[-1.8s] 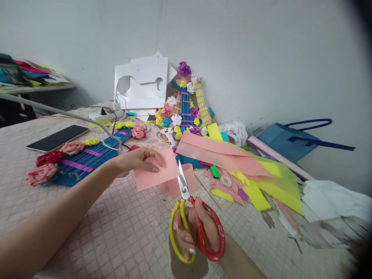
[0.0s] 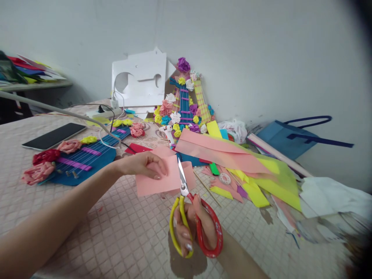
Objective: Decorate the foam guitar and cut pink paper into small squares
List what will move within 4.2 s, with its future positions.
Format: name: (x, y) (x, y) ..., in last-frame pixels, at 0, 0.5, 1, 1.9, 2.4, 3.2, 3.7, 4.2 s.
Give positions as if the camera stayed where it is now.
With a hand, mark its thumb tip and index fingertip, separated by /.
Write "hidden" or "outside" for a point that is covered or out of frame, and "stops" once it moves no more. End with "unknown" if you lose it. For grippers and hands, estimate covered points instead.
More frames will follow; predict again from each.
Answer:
red and yellow handled scissors: (188, 204) (187, 203) (189, 203) (212, 185) (214, 173) (217, 176) stops
pink paper square: (159, 176) (159, 176) (160, 181) (157, 160) stops
pink paper square: (188, 177) (188, 177) (188, 177) (188, 177) (178, 176) (179, 194) (185, 195) (185, 192)
left hand: (160, 180)/(166, 176) (160, 180)/(166, 177) (161, 185)/(167, 182) (161, 151)/(159, 149) (174, 171)/(176, 166) (179, 188)/(182, 179) (181, 185)/(174, 186) (181, 179)/(172, 185)
right hand: (201, 193)/(175, 219) (201, 193)/(177, 218) (202, 192)/(178, 219) (220, 176)/(201, 192) (212, 178)/(217, 180) (210, 176)/(196, 177) (194, 187)/(193, 183) (197, 184)/(194, 184)

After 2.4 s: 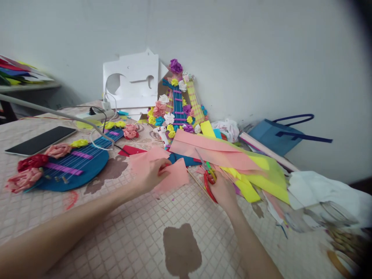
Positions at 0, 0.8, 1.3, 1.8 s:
pink paper square: (172, 176) (173, 193) (179, 194) (178, 191)
left hand: (168, 172)/(170, 167) (173, 188)/(175, 179) (175, 185)/(168, 186) (175, 179)/(166, 185)
right hand: (206, 177)/(211, 179) (203, 175)/(190, 177) (188, 186)/(187, 183) (190, 184)/(188, 184)

